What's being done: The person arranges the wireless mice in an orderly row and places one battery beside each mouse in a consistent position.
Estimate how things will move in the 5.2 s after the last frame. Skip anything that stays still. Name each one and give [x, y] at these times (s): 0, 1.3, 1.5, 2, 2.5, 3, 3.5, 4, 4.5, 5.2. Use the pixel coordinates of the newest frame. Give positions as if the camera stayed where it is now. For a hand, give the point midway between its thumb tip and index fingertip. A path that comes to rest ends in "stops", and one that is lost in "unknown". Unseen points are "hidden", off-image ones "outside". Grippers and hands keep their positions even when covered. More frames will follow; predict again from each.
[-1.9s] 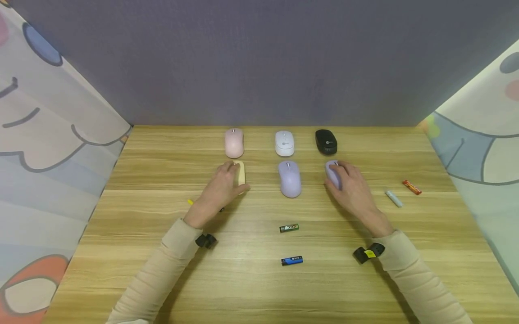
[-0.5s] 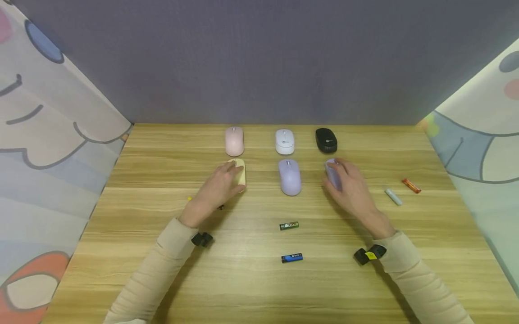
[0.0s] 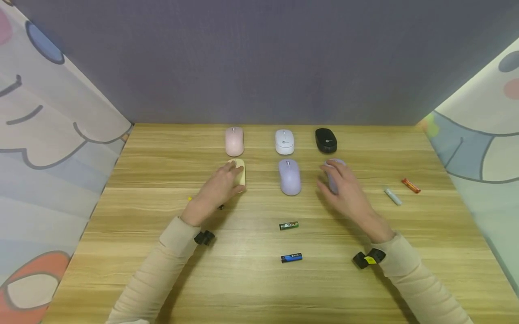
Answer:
green and black battery: [289, 226] [289, 226] [289, 226] [289, 226] [289, 226] [290, 221] [297, 202] [311, 180] [325, 160] [343, 143]
right hand: [323, 177] [286, 217] [285, 221] [285, 227] [286, 232] [289, 228] [295, 205] [311, 183] [326, 162] [345, 144]

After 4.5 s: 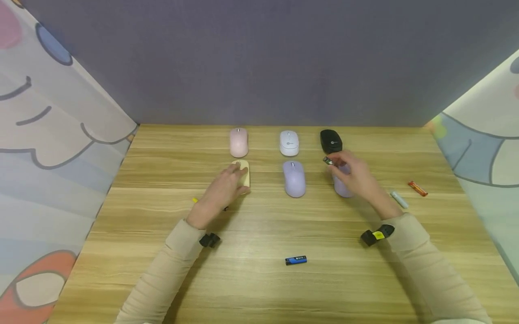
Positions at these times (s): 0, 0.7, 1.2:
green and black battery: [330, 162] [348, 145] [350, 140]
right hand: [331, 164] [351, 145] [353, 139]

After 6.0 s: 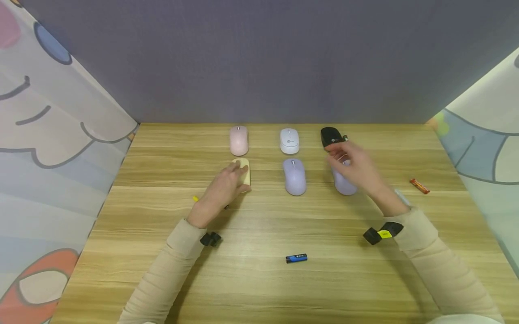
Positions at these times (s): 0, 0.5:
right hand: [329, 154] [315, 171]

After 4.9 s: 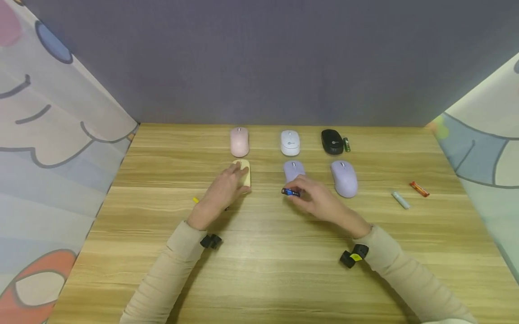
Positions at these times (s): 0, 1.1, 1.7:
blue battery: [291, 193] [302, 154] [306, 145]
right hand: [287, 197] [302, 156] [307, 145]

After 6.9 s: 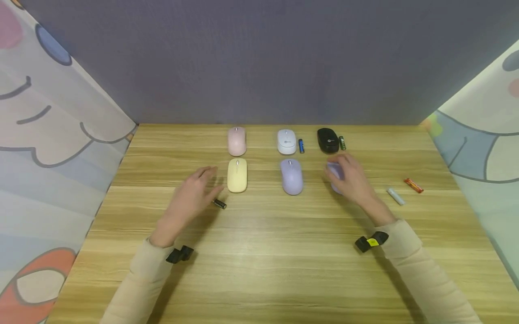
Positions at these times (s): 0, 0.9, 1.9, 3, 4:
yellow battery: [194, 199] [194, 199] [197, 200] [193, 198] [214, 160]
left hand: [216, 179] [196, 195] [197, 204] [192, 201] [211, 161]

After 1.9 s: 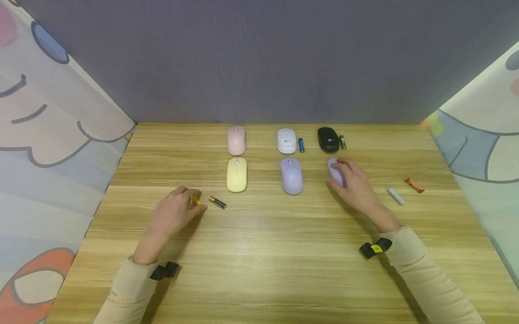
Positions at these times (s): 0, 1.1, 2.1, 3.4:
yellow battery: [196, 200] [193, 198] [213, 160] [250, 141]
left hand: [197, 204] [192, 201] [211, 161] [249, 141]

